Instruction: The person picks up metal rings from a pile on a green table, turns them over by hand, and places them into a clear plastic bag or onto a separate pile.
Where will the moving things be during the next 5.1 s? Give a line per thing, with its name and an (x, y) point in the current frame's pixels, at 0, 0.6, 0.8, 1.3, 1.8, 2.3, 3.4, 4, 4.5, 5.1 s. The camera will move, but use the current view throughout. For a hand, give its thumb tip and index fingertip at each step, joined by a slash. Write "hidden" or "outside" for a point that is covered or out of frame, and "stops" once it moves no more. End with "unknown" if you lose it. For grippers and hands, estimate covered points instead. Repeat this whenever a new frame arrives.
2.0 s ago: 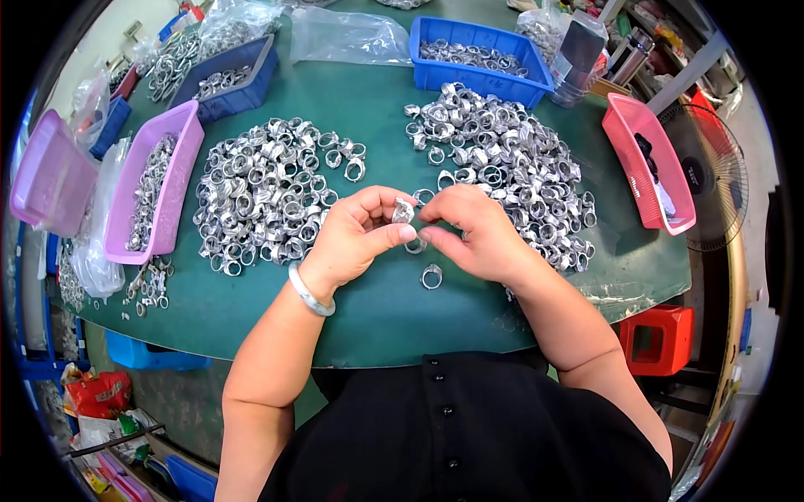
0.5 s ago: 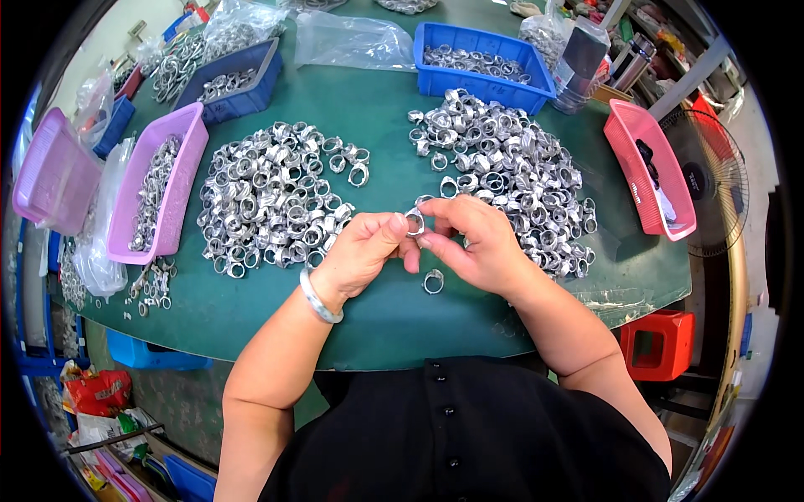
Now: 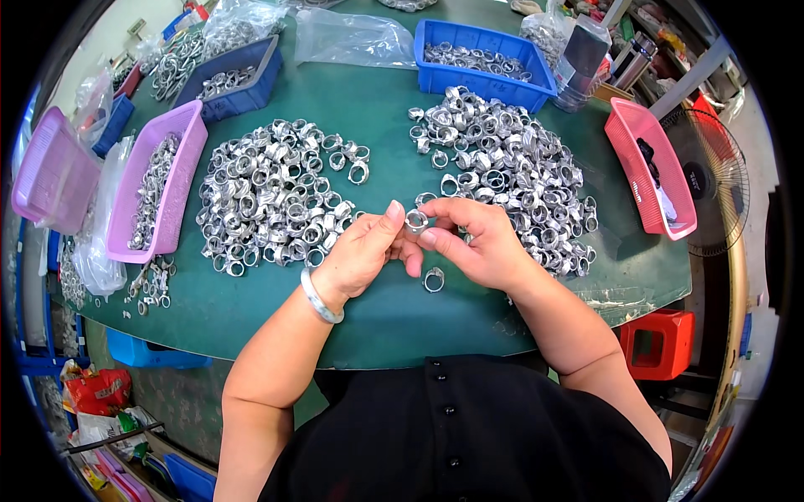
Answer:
silver metal ring: (416, 221) (417, 219) (417, 219) (409, 217) (399, 214) hidden hidden hidden hidden hidden
silver metal ring: (416, 244) (416, 244) (416, 244) (416, 244) (416, 244) (419, 240) (407, 217) (410, 216) (409, 221) (398, 209)
left hand: (391, 199)/(425, 245) (411, 220)/(426, 212) (415, 227)/(414, 205) (408, 227)/(405, 195) (405, 223)/(399, 198) (360, 206)/(350, 179) (406, 233)/(401, 209) (412, 236)/(407, 201) (410, 236)/(407, 205) (404, 227)/(395, 196)
right hand: (430, 236)/(425, 214) (434, 233)/(424, 206) (436, 232)/(424, 205) (434, 235)/(425, 204) (430, 256)/(420, 237) (434, 250)/(432, 244) (427, 240)/(426, 222) (433, 234)/(432, 205) (433, 232)/(430, 211) (448, 294)/(438, 263)

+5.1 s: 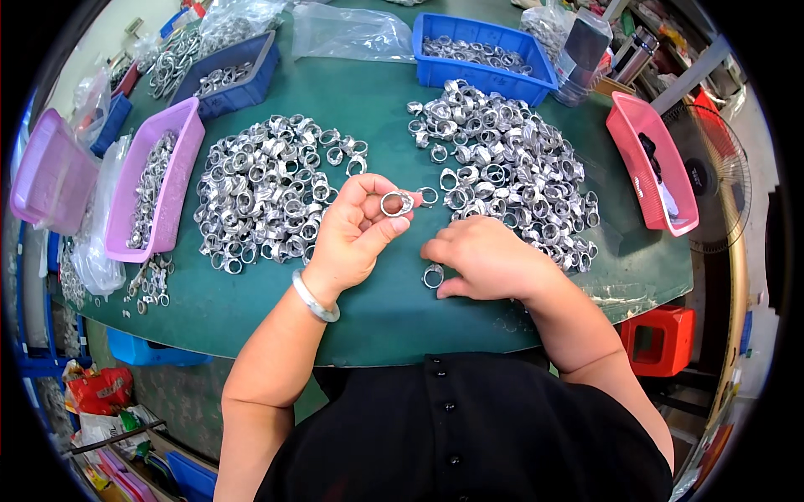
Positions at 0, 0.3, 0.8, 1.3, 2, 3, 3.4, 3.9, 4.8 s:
silver metal ring: (433, 276) (428, 271) (427, 239) (426, 241) (416, 223) (406, 209) (396, 204) hidden hidden
silver metal ring: (427, 196) (427, 196) (427, 196) (427, 196) (427, 196) (427, 196) (427, 196) (433, 213) (425, 231)
left hand: (402, 221)/(393, 190) (342, 200)/(335, 180) (409, 229)/(417, 244) (408, 228)/(425, 247) (415, 244)/(410, 214) (395, 216)/(416, 197) (381, 211)/(410, 190) (322, 197)/(322, 173) (423, 244)/(429, 206)
right hand: (447, 289)/(437, 258) (445, 284)/(438, 259) (427, 255)/(435, 229) (425, 257)/(434, 229) (434, 238)/(429, 214) (452, 219)/(449, 192) (449, 225)/(441, 198) (446, 229)/(439, 217) (440, 217)/(439, 217)

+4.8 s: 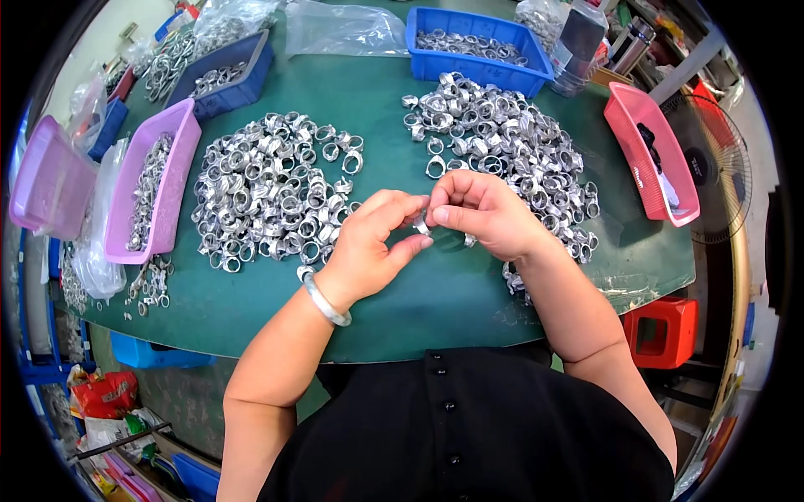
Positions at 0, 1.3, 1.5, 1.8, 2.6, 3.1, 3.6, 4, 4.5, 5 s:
silver metal ring: (422, 225) (418, 216) (417, 213) (410, 206) (361, 179) hidden hidden hidden hidden hidden
silver metal ring: hidden hidden hidden hidden hidden (447, 205) (446, 214) (456, 235) stops
left hand: (421, 239)/(426, 199) (418, 233)/(413, 200) (416, 229)/(414, 199) (394, 208)/(416, 204) (360, 189)/(357, 181) (353, 203)/(340, 177) (460, 236)/(443, 214) (453, 255)/(445, 221) (460, 255)/(455, 213) (463, 255)/(457, 216)
right hand: (437, 210)/(437, 210) (430, 230)/(426, 201) (431, 229)/(428, 200) (438, 215)/(435, 193) (454, 218)/(447, 209) (455, 200)/(450, 197) (473, 205)/(466, 195) (476, 227)/(468, 221) (480, 235)/(475, 227) (480, 233)/(475, 227)

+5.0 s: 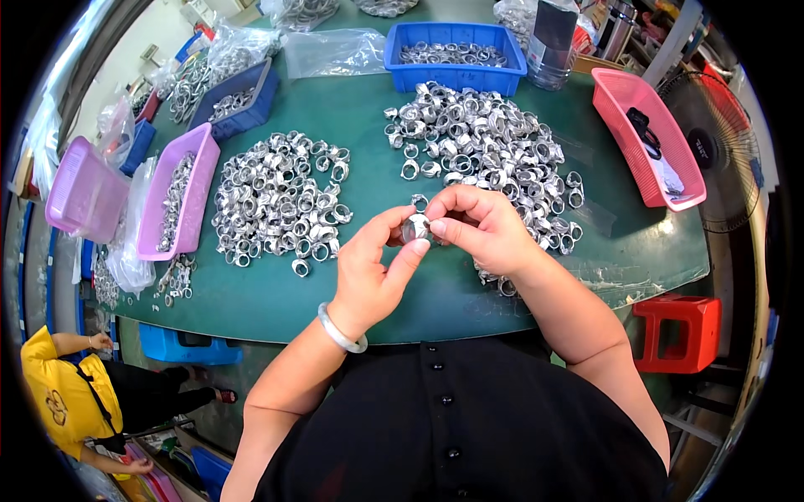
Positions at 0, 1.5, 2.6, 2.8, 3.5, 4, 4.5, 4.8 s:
silver metal ring: hidden (434, 226) (420, 236) (419, 235) (418, 234) (420, 236) stops
left hand: (422, 245)/(414, 210) (330, 220)/(321, 199) (413, 252)/(403, 209) (411, 249)/(405, 211) (402, 239)/(414, 218) (409, 245)/(417, 218) (418, 257)/(395, 197) (419, 261)/(396, 201)
right hand: (435, 224)/(431, 220) (437, 232)/(440, 221) (436, 246)/(422, 215) (436, 246)/(422, 221) (433, 236)/(424, 233) (434, 231)/(424, 231) (434, 251)/(422, 228) (435, 250)/(425, 232)

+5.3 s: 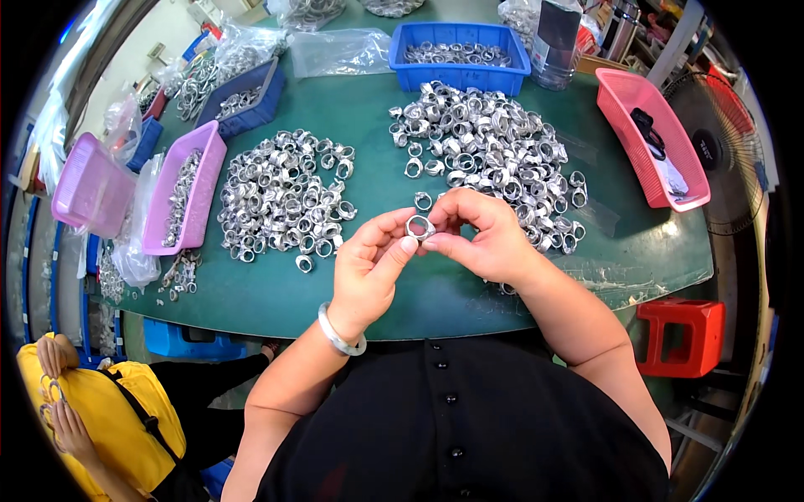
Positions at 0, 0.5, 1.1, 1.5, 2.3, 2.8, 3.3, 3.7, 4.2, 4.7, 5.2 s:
silver metal ring: (420, 227) (418, 231) (416, 231) (417, 232) (421, 231) (414, 226) (407, 224) (413, 234) (412, 239) (388, 232) (387, 230)
left hand: (413, 243)/(414, 212) (410, 246)/(413, 216) (409, 238)/(417, 214) (410, 238)/(417, 215) (414, 244)/(418, 220) (411, 241)/(415, 217) (406, 238)/(409, 221) (406, 233)/(416, 235) (401, 238)/(409, 229) (393, 246)/(355, 192) (394, 247)/(356, 193)
right hand: (429, 243)/(433, 227) (430, 239)/(431, 224) (427, 245)/(435, 233) (426, 246)/(435, 235) (432, 240)/(434, 228) (423, 231)/(427, 221) (417, 223)/(421, 218) (420, 231)/(422, 226) (421, 242)/(413, 229) (415, 233)/(396, 206) (409, 235)/(391, 214)

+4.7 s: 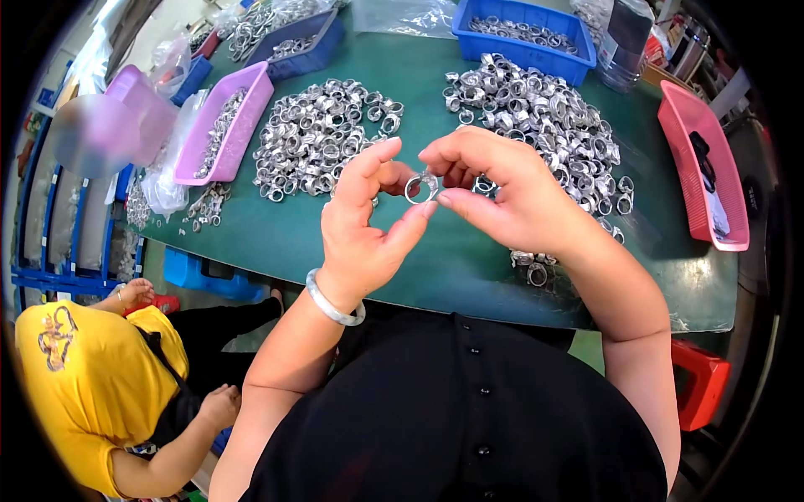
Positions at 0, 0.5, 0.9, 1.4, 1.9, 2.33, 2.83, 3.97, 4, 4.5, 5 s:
silver metal ring: (422, 188) (422, 187) (421, 190) (412, 193) (355, 179) hidden hidden hidden hidden hidden hidden
silver metal ring: (464, 167) (464, 167) (464, 167) (464, 167) (463, 168) (458, 176) (439, 181) (427, 171) (426, 173) (425, 182) (425, 186)
left hand: (425, 205)/(394, 140) (426, 207)/(396, 142) (425, 206)/(402, 148) (418, 208)/(400, 180) (369, 180)/(359, 164) (430, 194)/(436, 187) (415, 179)/(442, 187) (413, 178)/(431, 164) (408, 175)/(432, 165) (399, 176)/(442, 177) (403, 181)/(443, 178)
right hand: (450, 195)/(435, 162) (444, 196)/(429, 172) (443, 198)/(429, 177) (460, 210)/(457, 199) (495, 192)/(476, 169) (459, 192)/(453, 165) (457, 194)/(438, 164) (460, 173)/(452, 146) (464, 168)/(454, 142) (488, 187)/(462, 172) (485, 189)/(469, 182)

